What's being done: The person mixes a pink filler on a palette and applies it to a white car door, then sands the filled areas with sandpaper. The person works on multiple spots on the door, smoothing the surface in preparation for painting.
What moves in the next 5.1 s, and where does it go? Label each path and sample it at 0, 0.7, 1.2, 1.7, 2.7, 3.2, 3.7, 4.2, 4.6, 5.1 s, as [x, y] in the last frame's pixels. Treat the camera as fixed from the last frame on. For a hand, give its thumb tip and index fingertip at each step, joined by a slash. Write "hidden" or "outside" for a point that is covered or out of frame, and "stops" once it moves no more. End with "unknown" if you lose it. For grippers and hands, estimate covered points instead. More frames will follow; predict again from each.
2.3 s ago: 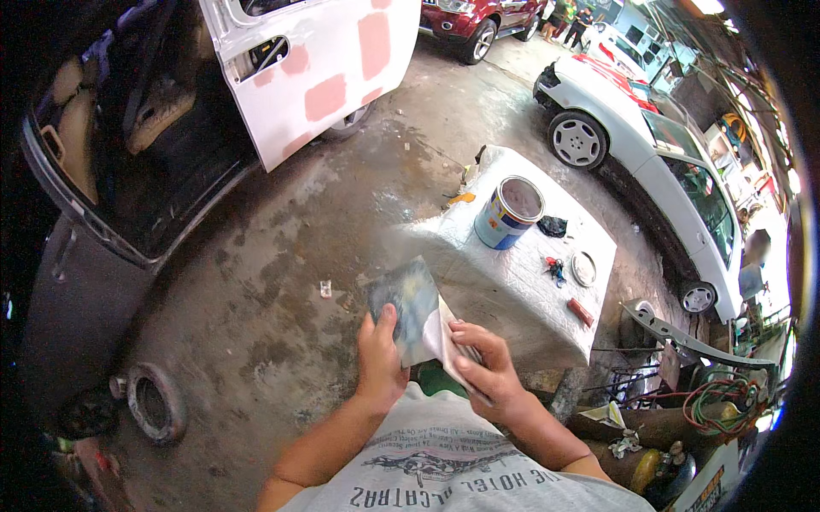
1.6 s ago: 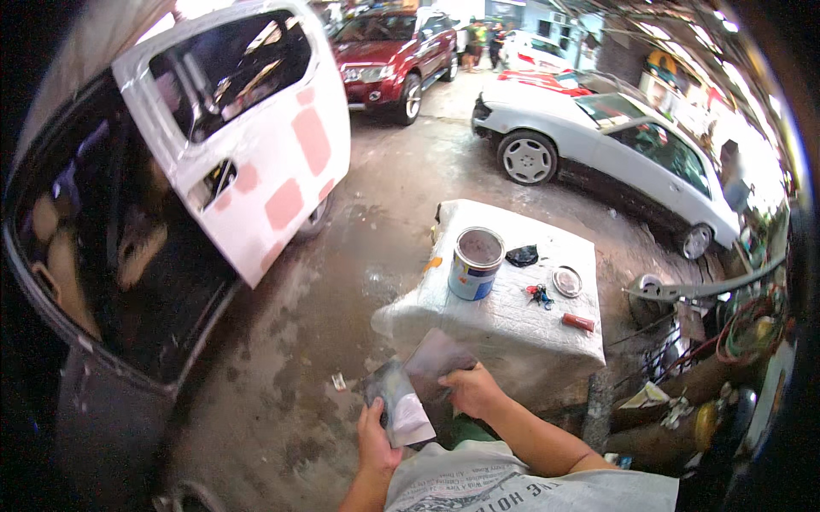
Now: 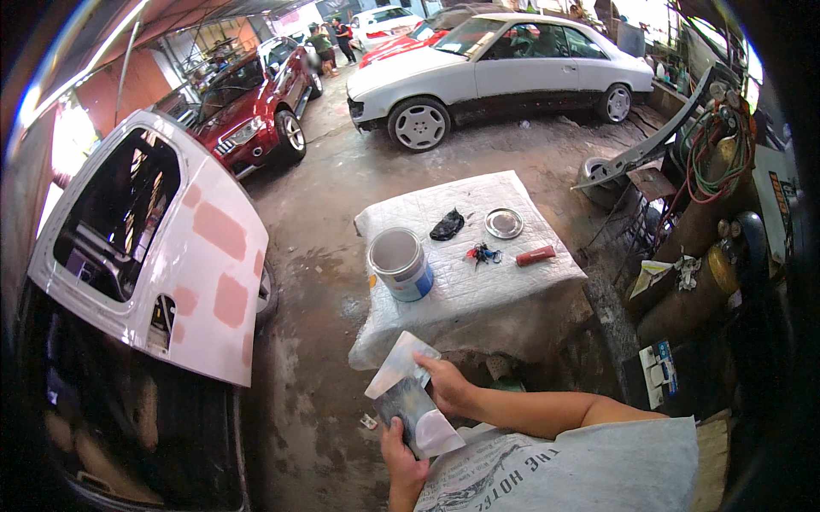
dark metal filler palette: [418, 417] [423, 313] [443, 272] [438, 273] [420, 293] [428, 278] [421, 283] [414, 306] [406, 352] [419, 383]
pale filler spreader: [402, 364] [399, 276] [424, 240] [417, 241] [391, 264] [405, 247] [391, 255] [381, 278] [375, 325] [385, 359]
red hardener tube: [534, 256] [534, 256] [537, 264] [525, 203] [467, 205] [482, 200] [467, 196] [468, 216] [462, 266] [446, 335]
left hand: [391, 419]/[400, 407] [406, 310]/[405, 308] [436, 275]/[427, 274] [430, 274]/[426, 273] [407, 293]/[403, 295] [422, 280]/[414, 278] [407, 286]/[401, 284] [397, 310]/[393, 305] [387, 358]/[386, 350] [403, 391]/[408, 382]
right hand: [415, 355]/[398, 359] [532, 274]/[532, 280] [533, 263]/[535, 270] [529, 209]/[522, 218] [472, 222]/[465, 232] [485, 223]/[479, 231] [472, 223]/[462, 230] [463, 236]/[453, 245] [451, 272]/[443, 286] [440, 331]/[442, 340]

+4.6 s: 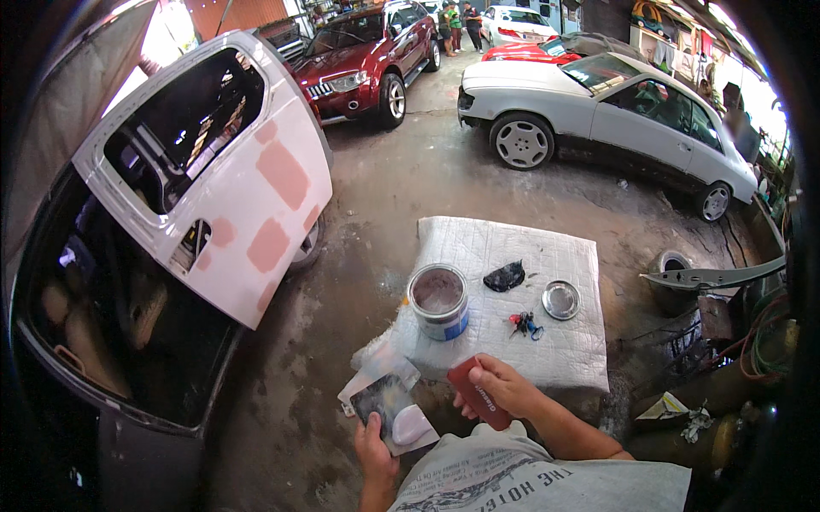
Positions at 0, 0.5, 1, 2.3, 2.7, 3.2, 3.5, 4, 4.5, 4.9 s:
dark metal filler palette: [393, 413] [392, 442] [398, 450] [405, 449] [405, 449] [410, 455] [415, 458] [441, 443] [472, 412] [473, 417]
pale filler spreader: [377, 374] [372, 406] [378, 411] [382, 410] [384, 407] [390, 412] [395, 414] [423, 398] [479, 372] [480, 363]
red hardener tube: [479, 392] [435, 443] [407, 452] [389, 454] [383, 455] [390, 459] [392, 460] [438, 435] [600, 364] [566, 349]
left hand: [372, 413]/[376, 401] [373, 443]/[384, 435] [381, 448]/[395, 441] [386, 447]/[401, 440] [386, 446]/[403, 437] [394, 454]/[406, 444] [399, 458]/[409, 450] [425, 438]/[435, 431] [453, 407]/[461, 399] [455, 407]/[458, 393]
right hand: [472, 373]/[458, 378] [430, 423]/[429, 426] [417, 448]/[425, 443] [420, 448]/[433, 446] [418, 450]/[433, 446] [426, 452]/[441, 444] [431, 449]/[445, 443] [473, 422]/[476, 414] [612, 359]/[609, 353] [574, 352]/[566, 355]

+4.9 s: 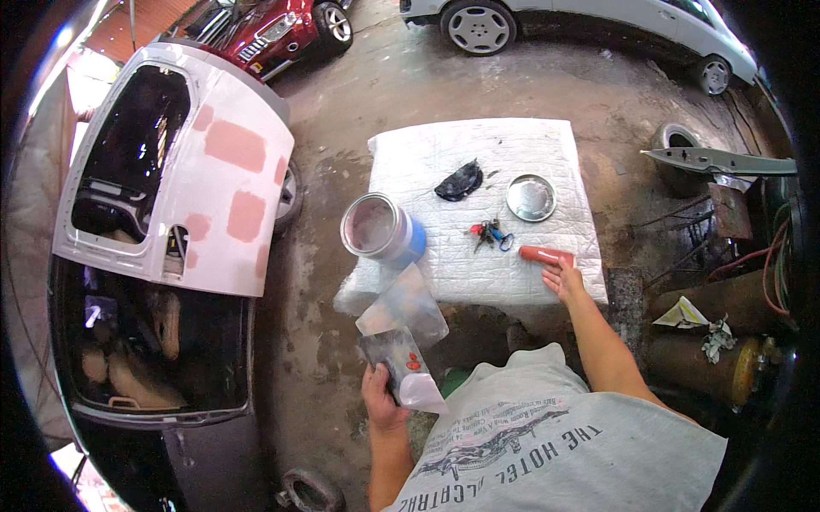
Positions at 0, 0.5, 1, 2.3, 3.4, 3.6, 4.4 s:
dark metal filler palette: [401, 370] [440, 349] [417, 359] [328, 386] [312, 385] [297, 378] [313, 395]
pale filler spreader: [404, 307] [424, 295] [478, 259] [355, 414] [342, 391] [350, 398] [332, 387]
left hand: [376, 363]/[384, 344] [416, 349]/[423, 331] [396, 367]/[400, 351] [313, 391]/[318, 376] [303, 391]/[307, 376] [297, 392]/[299, 379] [303, 401]/[302, 385]
right hand: [565, 255]/[557, 259] [473, 279]/[447, 296] [486, 263]/[472, 253] [377, 430]/[336, 428] [368, 416]/[343, 420] [373, 413]/[351, 416] [364, 402]/[330, 408]

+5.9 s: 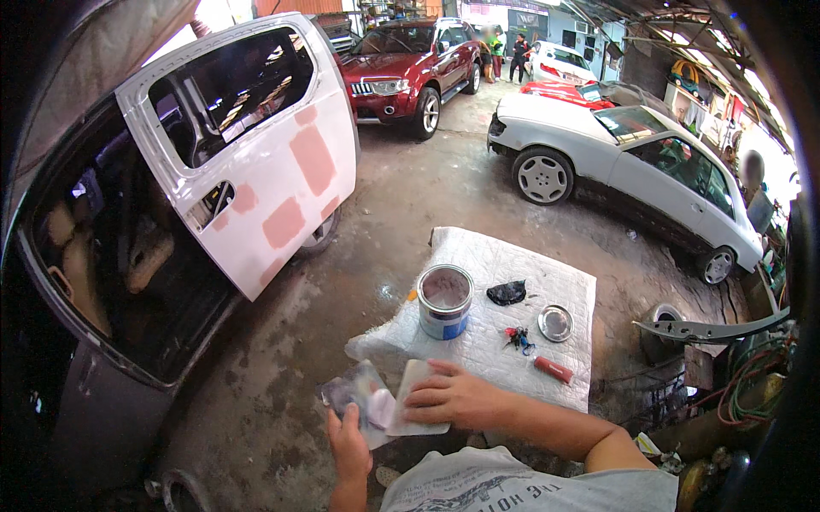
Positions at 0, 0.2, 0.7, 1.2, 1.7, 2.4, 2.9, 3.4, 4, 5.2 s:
dark metal filler palette: [360, 402] [381, 409] [353, 376] [365, 418] [313, 414] [293, 425] [306, 423] [318, 419] [315, 420] hidden
pale filler spreader: [420, 398] [417, 386] [424, 408] [408, 421] [395, 405] [371, 408] [348, 406] [363, 400] [353, 397] [361, 405]
left hand: [354, 407]/[346, 395] [370, 404]/[373, 395] [346, 390]/[343, 380] [354, 416]/[356, 406] [287, 416]/[295, 404] [261, 426]/[279, 411] [278, 425]/[301, 416] [287, 420]/[315, 413] [282, 423]/[313, 421] [312, 425]/[336, 422]
right hand: [441, 416]/[405, 415] [436, 410]/[405, 404] [438, 432]/[411, 425] [419, 437]/[392, 421] [412, 425]/[397, 400] [380, 403]/[381, 395] [361, 388]/[356, 387] [370, 380]/[366, 379] [356, 377]/[353, 375] [367, 388]/[363, 386]

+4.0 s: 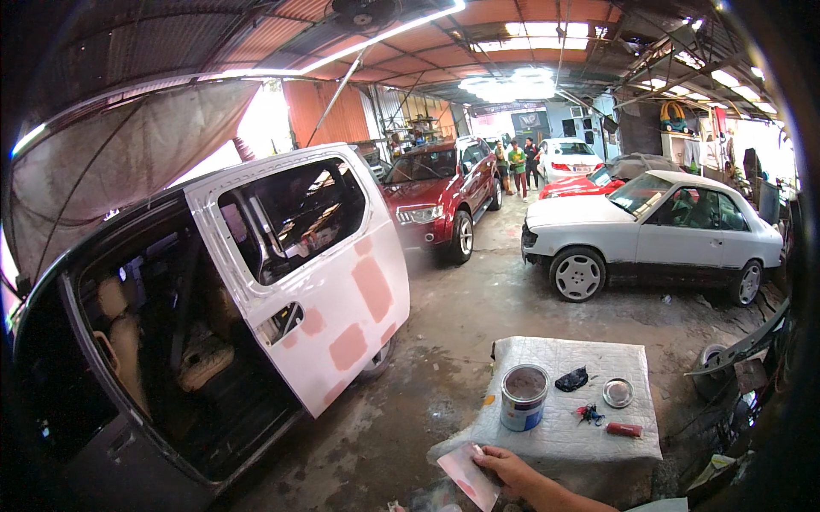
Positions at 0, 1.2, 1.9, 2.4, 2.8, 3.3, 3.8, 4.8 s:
dark metal filler palette: [436, 500] hidden hidden [433, 490] [420, 492] [423, 488] [424, 511] [413, 497]
pale filler spreader: [470, 475] [478, 481] [482, 486] [487, 505] [488, 470] [454, 497] [464, 507] outside
left hand: [401, 508]/[433, 502] [429, 508]/[452, 502] [395, 492]/[422, 487] [404, 500]/[416, 497] [403, 501]/[420, 497] [406, 497]/[424, 492] [406, 506]/[409, 497] [403, 502]/[403, 498]
right hand: [474, 457]/[467, 458] [483, 465]/[478, 466] [487, 473]/[482, 464] [491, 496]/[478, 490] [502, 467]/[495, 455] outside/[448, 494] outside/[454, 511] outside

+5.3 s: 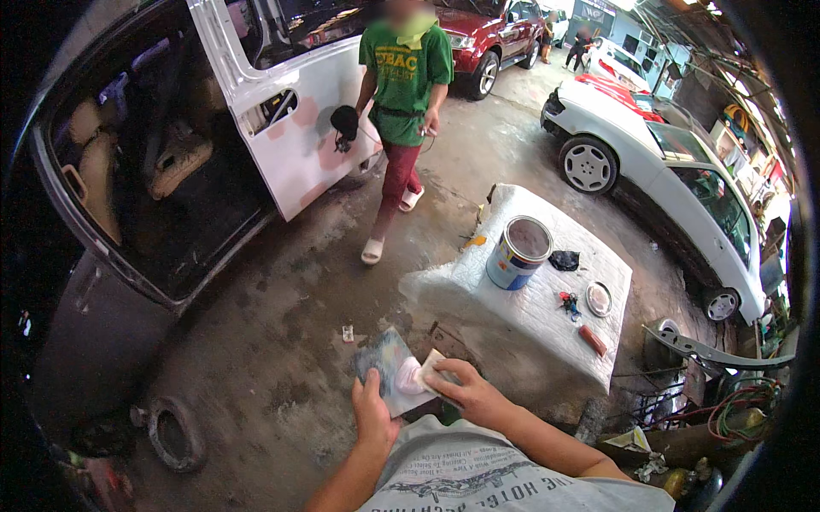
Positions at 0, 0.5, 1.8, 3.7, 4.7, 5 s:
dark metal filler palette: [395, 371] [399, 393] [326, 375] [479, 314] [420, 286] [410, 276]
pale filler spreader: [437, 374] [392, 338] [329, 322] [517, 259] [456, 302] [475, 301]
left hand: [372, 370]/[375, 360] [375, 385]/[384, 376] [302, 365]/[312, 356] [457, 300]/[465, 297] [416, 281]/[411, 280] [404, 280]/[401, 275]
right hand: [446, 401]/[425, 384] [413, 332]/[394, 338] [460, 288]/[467, 268] [527, 263]/[515, 256] [472, 329]/[446, 320] [483, 336]/[465, 311]

